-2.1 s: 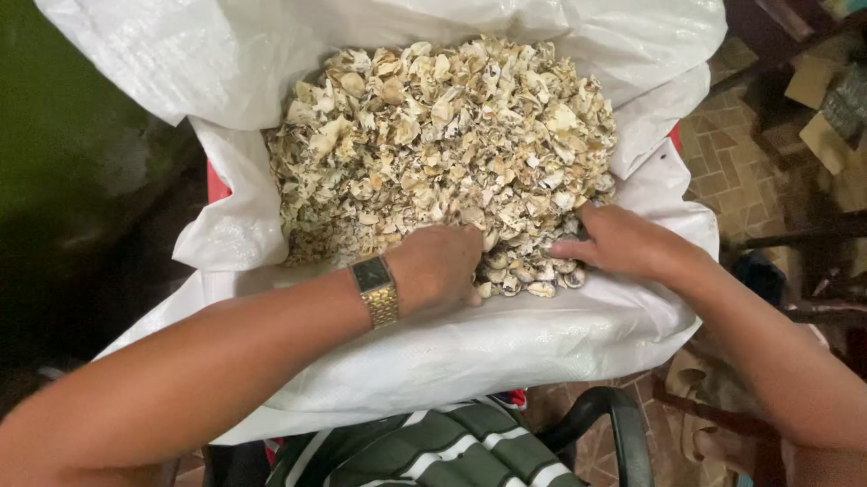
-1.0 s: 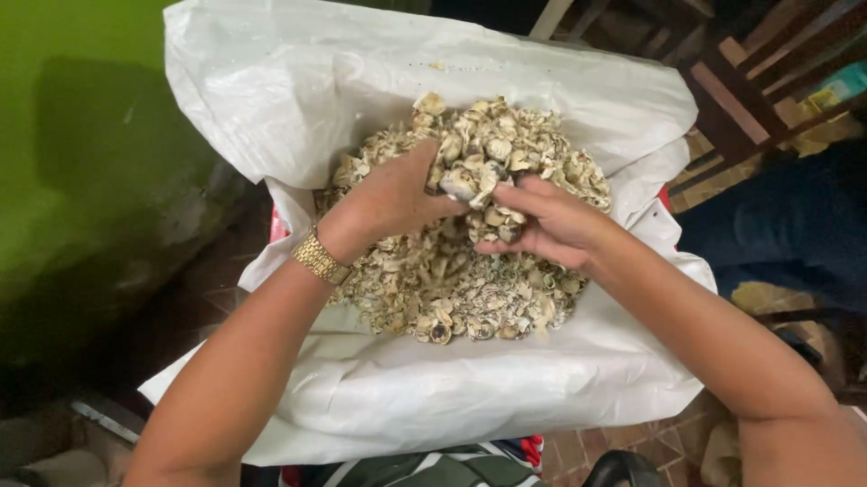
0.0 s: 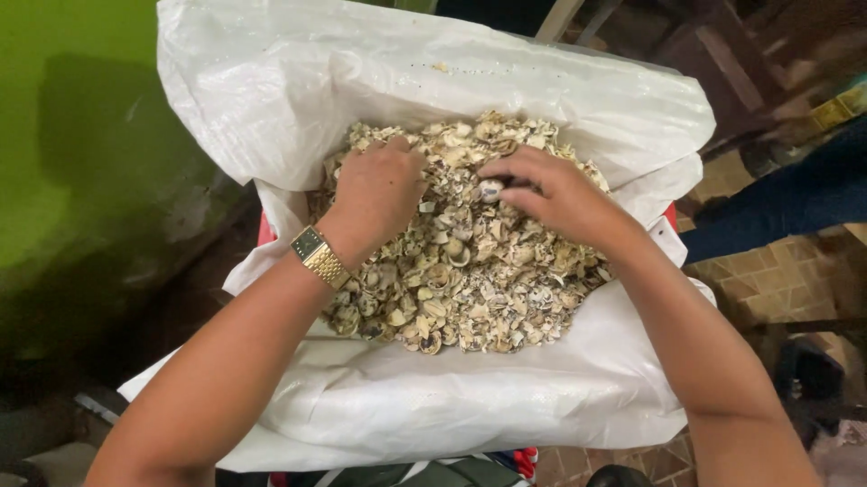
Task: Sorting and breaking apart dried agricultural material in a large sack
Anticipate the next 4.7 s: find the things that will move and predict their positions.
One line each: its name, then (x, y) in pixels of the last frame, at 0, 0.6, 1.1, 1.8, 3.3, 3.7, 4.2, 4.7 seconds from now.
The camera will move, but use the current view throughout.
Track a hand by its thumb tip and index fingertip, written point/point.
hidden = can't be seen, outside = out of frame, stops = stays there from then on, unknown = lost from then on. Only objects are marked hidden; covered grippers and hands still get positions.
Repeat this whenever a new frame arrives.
small pale dried pod: (490, 189) (467, 190) (467, 190) (463, 187) (465, 192) (467, 193) (454, 196) (462, 194)
left hand: (419, 191)/(412, 179) (462, 219)/(458, 196) (464, 227)/(456, 201) (455, 207)/(454, 193) (458, 201)/(456, 195) (466, 205)/(464, 193) (451, 185)/(437, 199) (459, 186)/(451, 223)
right hand: (506, 196)/(481, 175) (463, 199)/(459, 200) (460, 197)/(455, 201) (471, 194)/(447, 204) (473, 186)/(458, 210) (471, 196)/(470, 213) (466, 207)/(452, 217) (462, 203)/(465, 208)

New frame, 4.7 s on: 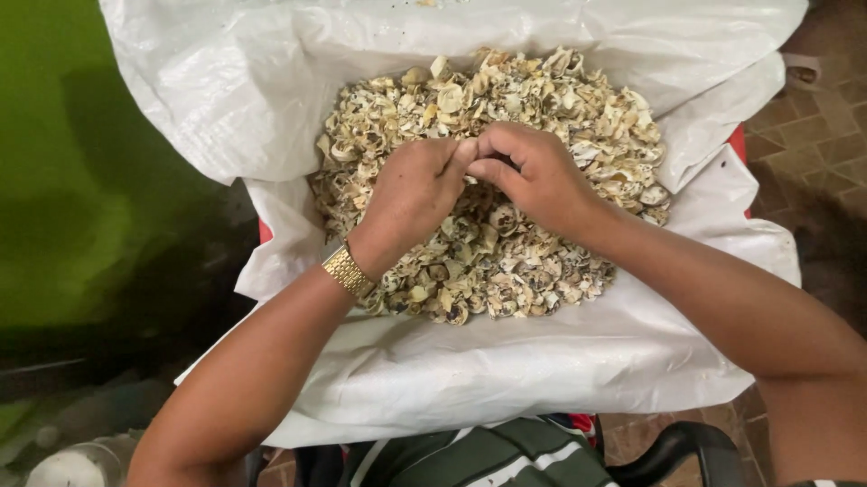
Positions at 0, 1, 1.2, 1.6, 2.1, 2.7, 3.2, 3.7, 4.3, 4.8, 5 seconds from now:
curled dried husk piece: hidden hidden hidden (478, 163) (493, 152) (475, 141) hidden hidden hidden hidden hidden
left hand: (467, 144)/(465, 186) (439, 136)/(427, 161) (433, 137)/(432, 144) (450, 143)/(456, 129) (442, 120)/(437, 164) (463, 147)/(468, 139) (433, 124)/(443, 93) (399, 130)/(411, 116) (408, 106)/(418, 111) (400, 123)/(416, 109) (405, 108)/(419, 128)
right hand: (473, 164)/(478, 168) (480, 183)/(477, 186) (484, 182)/(479, 182) (494, 158)/(483, 167) (501, 145)/(502, 162) (487, 158)/(464, 172) (467, 220)/(459, 206) (481, 185)/(479, 180) (485, 158)/(472, 157) (493, 149)/(484, 148) (493, 142)/(507, 157)

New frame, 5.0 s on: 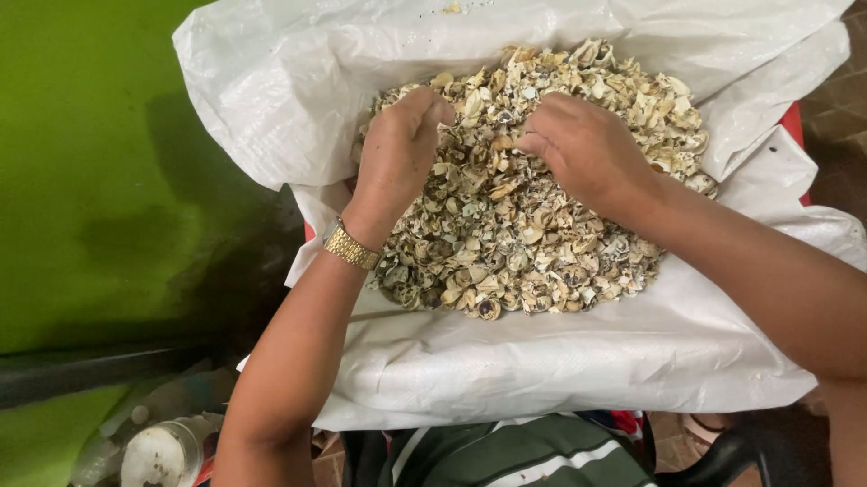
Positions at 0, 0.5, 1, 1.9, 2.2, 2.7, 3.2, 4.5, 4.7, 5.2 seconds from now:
left hand: (436, 110)/(450, 128) (440, 212)/(433, 184) (444, 148)/(429, 157) (430, 159)/(434, 151) (434, 137)/(431, 151) (445, 137)/(454, 138) (446, 125)/(445, 133) (443, 111)/(420, 139) (429, 117)/(445, 129) (428, 100)/(419, 148)
right hand: (523, 138)/(538, 151) (489, 203)/(456, 169) (515, 151)/(524, 165) (526, 154)/(536, 168) (511, 170)/(495, 154) (513, 177)/(510, 180) (491, 213)/(418, 202) (531, 130)/(509, 112) (538, 108)/(532, 112) (482, 233)/(456, 199)

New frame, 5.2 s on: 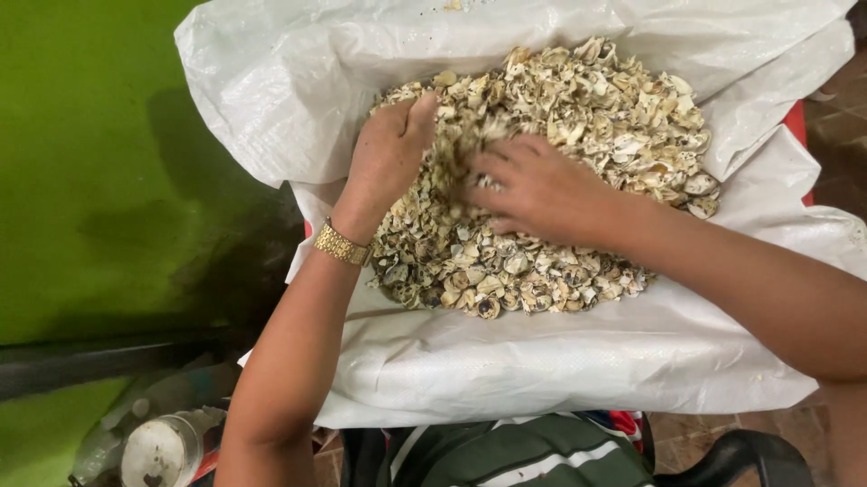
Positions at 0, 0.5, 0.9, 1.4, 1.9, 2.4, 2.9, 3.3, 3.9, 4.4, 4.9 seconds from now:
clump of dried husk flakes: hidden (514, 145) (531, 126) (575, 79) (556, 113) hidden hidden hidden hidden hidden hidden
left hand: (432, 95)/(422, 144) (424, 112)/(444, 99) (421, 92)/(447, 97) (426, 96)/(441, 103) (429, 89)/(419, 120) (451, 103)/(438, 128) (463, 128)/(456, 108) (509, 212)/(500, 189) (482, 179)/(490, 167) (460, 145)/(467, 139) (468, 139)/(476, 133)
right hand: (484, 230)/(459, 196) (552, 122)/(536, 153) (536, 122)/(541, 135) (574, 91)/(551, 76) (569, 112)/(529, 98) (514, 178)/(478, 119) (509, 218)/(496, 196) (523, 168)/(504, 166) (530, 224)/(514, 186) (517, 193)/(495, 194) (522, 158)/(522, 169)

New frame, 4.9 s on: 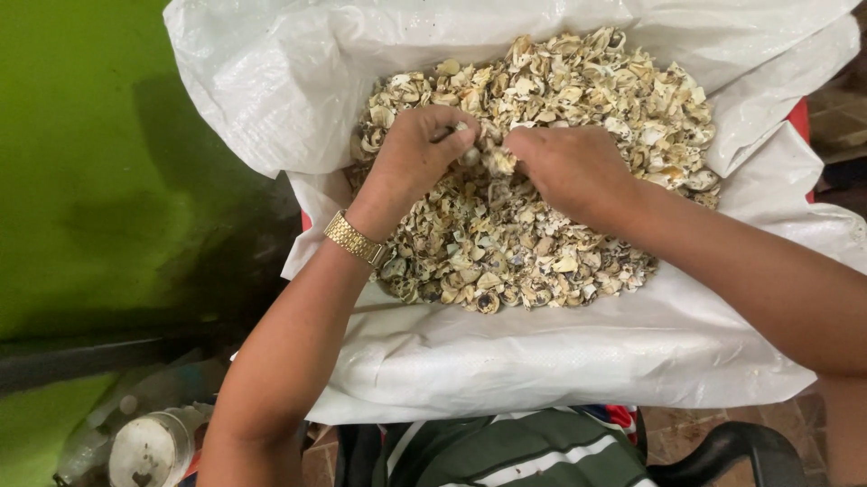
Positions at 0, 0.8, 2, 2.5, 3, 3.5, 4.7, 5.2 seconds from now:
small whitish dried seed: (462, 127) (473, 118) (465, 110) (467, 114) (472, 116) (474, 117) (504, 154) (505, 139)
left hand: (471, 133)/(478, 127) (485, 121)/(481, 119) (477, 114)/(477, 114) (478, 115)/(479, 114) (484, 115)/(485, 113) (483, 114)/(484, 111) (503, 145)/(501, 160) (495, 139)/(509, 164)
right hand: (524, 153)/(524, 165) (503, 163)/(510, 148) (519, 191)/(512, 188) (517, 178)/(512, 181) (525, 183)/(505, 187) (510, 172)/(512, 166) (502, 162)/(504, 151) (508, 146)/(519, 157)

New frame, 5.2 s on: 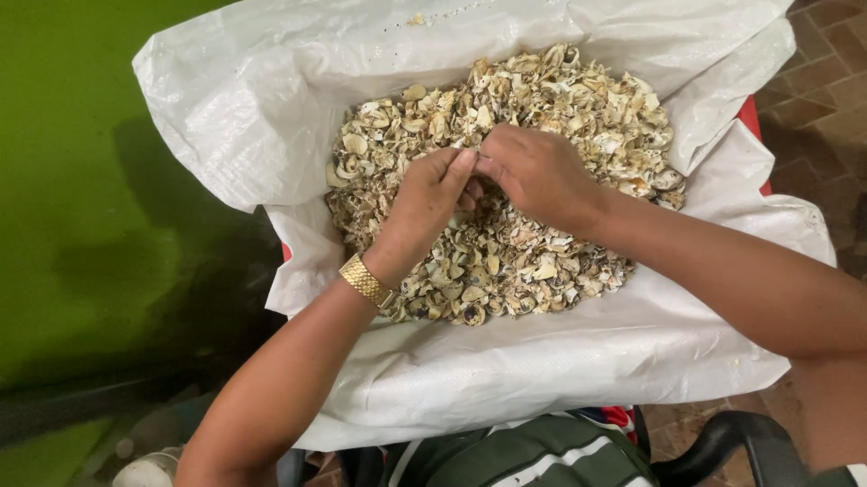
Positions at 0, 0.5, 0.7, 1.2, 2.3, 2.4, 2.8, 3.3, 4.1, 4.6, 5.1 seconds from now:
left hand: (464, 155)/(480, 177) (462, 148)/(484, 174) (464, 141)/(488, 181) (477, 144)/(492, 175) (492, 172)/(475, 167) (495, 172)/(479, 169) (477, 169)/(479, 182) (474, 153)/(482, 168) (444, 120)/(433, 166) (490, 161)/(478, 110) (492, 160)/(483, 126)
right hand: (477, 161)/(489, 170) (470, 158)/(481, 163) (480, 154)/(489, 176) (495, 134)/(496, 178) (494, 153)/(493, 177) (491, 155)/(491, 179) (487, 164)/(480, 166) (474, 155)/(469, 153) (460, 283)/(449, 280) (492, 134)/(482, 129) (489, 146)/(489, 155)

